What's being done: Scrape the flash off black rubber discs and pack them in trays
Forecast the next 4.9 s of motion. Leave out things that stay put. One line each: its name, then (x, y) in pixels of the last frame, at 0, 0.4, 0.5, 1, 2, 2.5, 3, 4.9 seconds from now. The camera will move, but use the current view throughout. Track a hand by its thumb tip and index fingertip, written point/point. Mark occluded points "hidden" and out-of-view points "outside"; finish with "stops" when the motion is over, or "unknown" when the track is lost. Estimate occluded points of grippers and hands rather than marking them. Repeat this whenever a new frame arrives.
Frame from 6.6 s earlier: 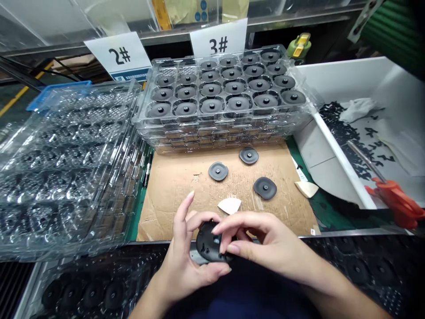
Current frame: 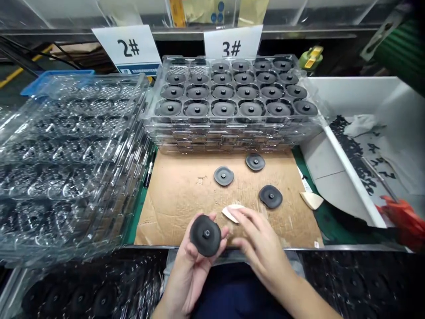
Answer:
black rubber disc: (206, 236) (200, 223) (201, 224) (208, 219) (208, 237) (210, 231) (230, 255) (201, 231)
cream wedge-shaped sponge: (233, 213) (233, 207) (222, 220) (214, 236) (224, 256) (223, 213) (213, 226) (220, 204)
left hand: (190, 241)/(201, 216) (182, 223)/(195, 204) (185, 222)/(196, 203) (212, 223)/(210, 202) (216, 248)/(216, 209) (217, 236)/(207, 199) (221, 250)/(251, 246) (192, 247)/(194, 209)
right hand: (231, 245)/(228, 212) (236, 214)/(227, 201) (232, 220)/(221, 209) (220, 229)/(198, 221) (246, 260)/(220, 255) (264, 232)/(236, 214) (247, 243)/(226, 235) (238, 211)/(223, 203)

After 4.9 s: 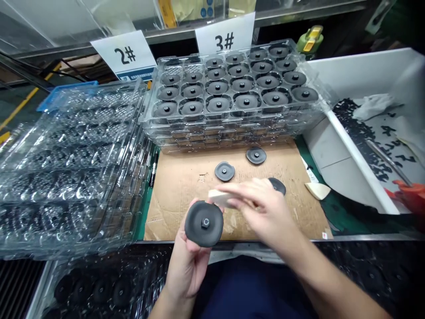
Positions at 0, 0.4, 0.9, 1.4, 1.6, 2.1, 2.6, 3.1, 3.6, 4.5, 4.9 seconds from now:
black rubber disc: (204, 224) (203, 224) (204, 227) (214, 239) (215, 241) (222, 248) (218, 239) (206, 233) (201, 219) (210, 223) (208, 217)
cream wedge-shaped sponge: (220, 198) (235, 202) (199, 248) (227, 196) (229, 217) (224, 220) (202, 216) (234, 209) (184, 231) (245, 228) (241, 227)
left hand: (190, 237)/(194, 203) (188, 235)/(195, 203) (204, 240)/(205, 206) (195, 250)/(213, 212) (192, 250)/(213, 215) (226, 245)/(233, 231) (209, 248)/(209, 216) (194, 239)/(200, 207) (201, 238)/(203, 209) (191, 229)/(204, 203) (197, 220)/(204, 202)
right hand: (234, 203)/(218, 195) (239, 209)/(230, 195) (218, 256)/(192, 243) (241, 201)/(221, 195) (241, 219)/(230, 214) (236, 227)/(214, 223) (236, 221)/(208, 220) (238, 214)/(226, 202) (207, 248)/(184, 233) (247, 227)/(239, 216) (243, 226)/(236, 216)

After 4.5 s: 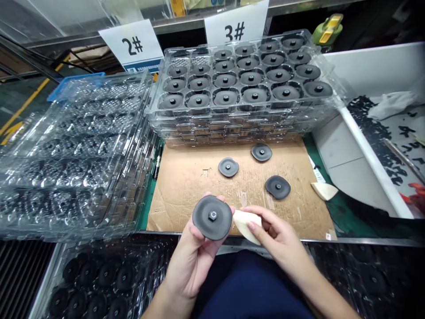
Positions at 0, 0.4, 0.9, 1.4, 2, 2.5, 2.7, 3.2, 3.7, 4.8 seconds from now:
black rubber disc: (212, 217) (210, 212) (214, 217) (210, 218) (206, 213) (215, 234) (211, 234) (222, 243) (235, 253) hidden
cream wedge-shaped sponge: (247, 225) (243, 224) (231, 217) (229, 222) (241, 204) (210, 218) (200, 214) (232, 213) (211, 224) (216, 221)
left hand: (194, 222)/(207, 198) (199, 214)/(207, 197) (206, 226)/(204, 198) (209, 226)/(201, 198) (199, 221)/(198, 194) (211, 227)/(211, 202) (215, 227)/(212, 203) unknown
right hand: (249, 224)/(241, 213) (245, 223)/(238, 213) (246, 230)/(232, 213) (237, 231)/(221, 222) (244, 205)/(233, 202) (234, 220)/(218, 204) (212, 228)/(195, 217) (245, 221)/(224, 213) (235, 226)/(217, 226) (238, 227)/(218, 232)

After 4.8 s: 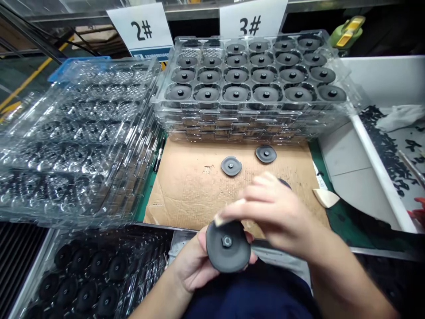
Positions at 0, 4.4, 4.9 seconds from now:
cream wedge-shaped sponge: (220, 219) (239, 197) (239, 197)

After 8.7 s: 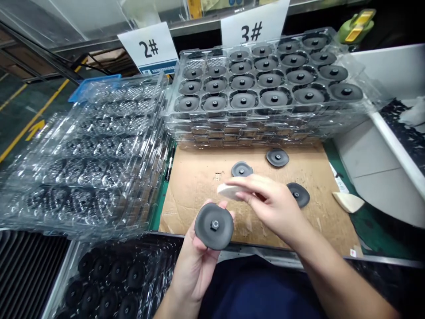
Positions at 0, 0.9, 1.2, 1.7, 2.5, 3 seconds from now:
black rubber disc: (214, 226) (202, 234) (215, 238) (226, 239) (233, 240) (230, 239)
cream wedge-shaped sponge: (230, 191) (196, 253) (224, 223) (265, 233) (260, 234) (228, 237)
left hand: (199, 231)/(207, 206) (196, 241)/(198, 209) (200, 241)/(208, 209) (198, 255)/(224, 209) (221, 263)/(228, 211) (221, 255)/(229, 212)
right hand: (237, 202)/(220, 195) (215, 254)/(191, 236) (249, 236)/(219, 229) (264, 222)/(250, 211) (251, 226)/(240, 217) (270, 261)/(234, 250)

